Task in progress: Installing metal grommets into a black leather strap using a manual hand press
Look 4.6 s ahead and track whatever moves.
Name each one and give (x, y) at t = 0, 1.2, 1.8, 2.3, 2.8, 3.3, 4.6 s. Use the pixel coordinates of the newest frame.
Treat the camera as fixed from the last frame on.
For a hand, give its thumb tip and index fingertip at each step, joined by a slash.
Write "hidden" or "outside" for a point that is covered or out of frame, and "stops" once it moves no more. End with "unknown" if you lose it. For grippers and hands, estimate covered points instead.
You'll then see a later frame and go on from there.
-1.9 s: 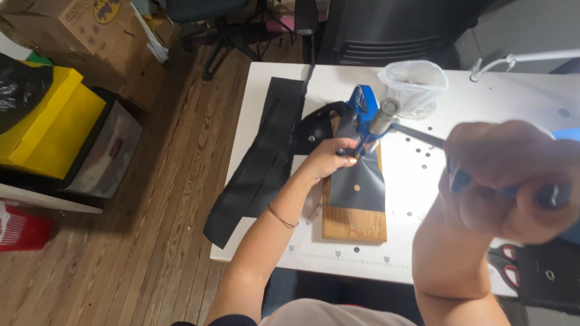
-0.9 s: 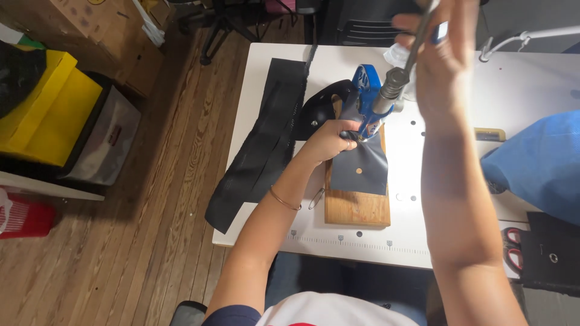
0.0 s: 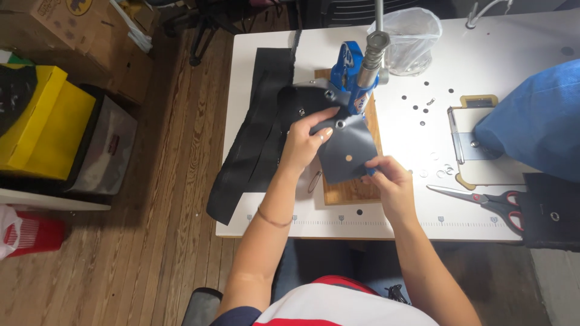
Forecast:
black leather strap with six grommets: (319, 107) (313, 130) (308, 130) (326, 171) (321, 138) (314, 137) (309, 139)
left hand: (332, 131)/(336, 110) (292, 118)/(284, 76) (284, 119)/(276, 79) (274, 107)/(273, 131) (267, 88)/(257, 73) (315, 185)/(312, 165) (325, 189)/(326, 182)
right hand: (370, 172)/(369, 164) (388, 221)/(362, 214) (387, 223)/(360, 212) (400, 187)/(398, 178) (404, 197)/(394, 184) (370, 200)/(360, 184) (422, 180)/(417, 164)

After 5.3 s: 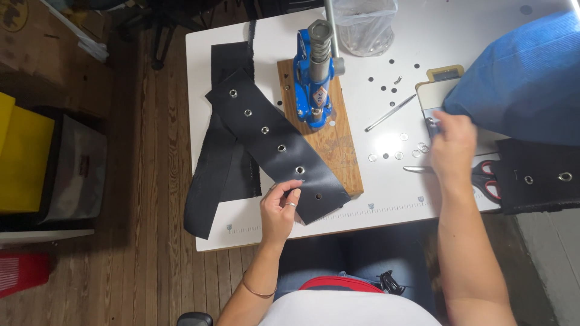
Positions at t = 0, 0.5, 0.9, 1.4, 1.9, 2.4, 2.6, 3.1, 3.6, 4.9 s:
black leather strap with six grommets: (275, 141) (274, 141) (270, 141) (269, 139) (270, 143) (259, 131) (265, 110) (258, 103) (264, 108) (271, 95)
silver metal grommet: (434, 121) (425, 123) (325, 111) (315, 114) (315, 114) (315, 114) hidden hidden hidden hidden
thin silver washer: (372, 158) (372, 158) (372, 158) (372, 158) (371, 160) (375, 221) (376, 222) (377, 219) (377, 218) (320, 113)
left hand: (295, 192)/(301, 185) (296, 191)/(301, 186) (295, 189)/(298, 185) (294, 189)/(297, 185) (297, 189)/(293, 175) (285, 151)/(280, 128) (290, 126)/(283, 100) (275, 116)/(277, 103) (283, 133)/(287, 113) (314, 119)/(311, 105)
right hand: (445, 136)/(431, 114) (432, 122)/(433, 123) (327, 114)/(325, 107) (374, 115)/(372, 102) (372, 176)/(372, 163) (373, 225)/(370, 226) (376, 223)/(374, 224) (378, 220)/(379, 219) (378, 219)/(378, 218) (314, 112)/(317, 107)

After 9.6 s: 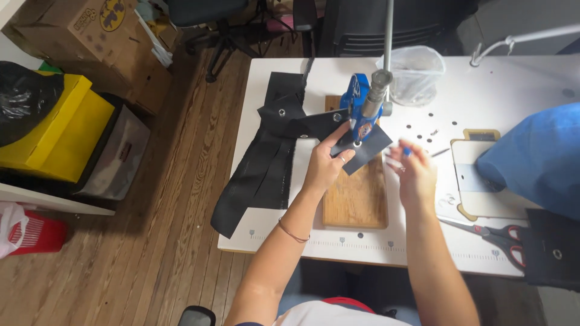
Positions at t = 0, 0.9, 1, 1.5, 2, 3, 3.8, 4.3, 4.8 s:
black leather strap with six grommets: (322, 126) (344, 183) (346, 183) (356, 193) (363, 206) (366, 202) (362, 205) (361, 206) (365, 200)
silver metal grommet: (357, 143) (410, 214) (413, 212) (434, 208) (442, 213) (443, 208) (437, 209) (438, 211) (443, 199)
left hand: (356, 152)/(351, 125) (284, 161)/(265, 146) (277, 158)/(251, 142) (258, 181)/(259, 183) (263, 194)/(274, 192) (272, 198)/(273, 184) (267, 199)/(275, 187) (275, 202)/(273, 184) (275, 203)/(274, 185)
right hand: (404, 152)/(403, 139) (420, 225)/(415, 213) (427, 224)/(424, 213) (451, 217)/(451, 208) (472, 219)/(462, 212) (460, 215)/(482, 200) (456, 213)/(459, 201) (470, 211)/(459, 205) (461, 218)/(459, 192)

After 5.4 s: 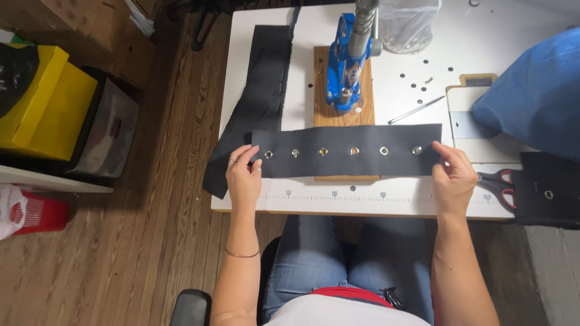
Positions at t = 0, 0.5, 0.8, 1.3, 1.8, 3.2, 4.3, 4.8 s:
black leather strap with six grommets: (343, 151) (342, 162) (343, 159) (342, 128) (337, 146) (355, 150) stops
blue hand press on wooden base: (346, 83) (346, 83) (346, 83) (341, 56) (344, 50) stops
clear ballpoint pen: (417, 110) (417, 110) (417, 110) (414, 101) (413, 93) stops
silver metal grommet: (417, 150) (413, 156) (410, 159) (405, 123) (407, 144) (425, 150) stops
left hand: (259, 161)/(257, 148) (301, 181)/(309, 165) (327, 180)/(341, 167) (326, 149)/(340, 135) (322, 165)/(334, 153) (320, 214)/(330, 194) (341, 205)/(348, 181) (365, 141)/(362, 115)
right hand: (442, 165)/(436, 142) (402, 184)/(394, 169) (375, 179)/(361, 168) (374, 147)/(360, 133) (364, 166)/(358, 150) (471, 142)/(480, 119) (523, 206)/(543, 192) (514, 198)/(528, 188)

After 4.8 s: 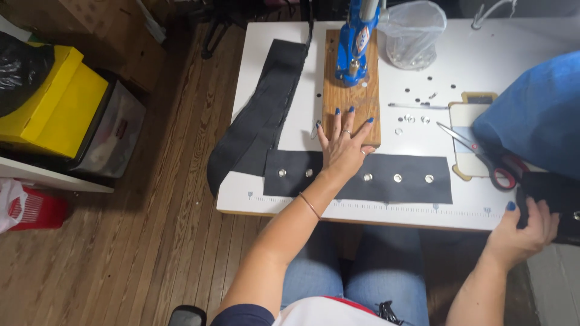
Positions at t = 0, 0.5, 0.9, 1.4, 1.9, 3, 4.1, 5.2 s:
blue hand press on wooden base: (353, 62) (354, 40) (352, 51) stops
black grommeted strap with frayed edge: (553, 206) (568, 202) (551, 210) (381, 227) (349, 209) (365, 161) (350, 159) (356, 158)
left hand: (372, 148)/(371, 123) (368, 120)/(373, 101) (369, 127)/(369, 111) (328, 173)/(336, 163) (317, 211)/(318, 192) (281, 151)/(268, 142) stops
right hand: (516, 210)/(530, 200) (523, 212)/(535, 199) (486, 219)/(494, 195) (307, 224)/(302, 209) (380, 228)/(376, 216) (456, 166)/(462, 167) (439, 170)/(441, 166) (435, 168)/(440, 171)

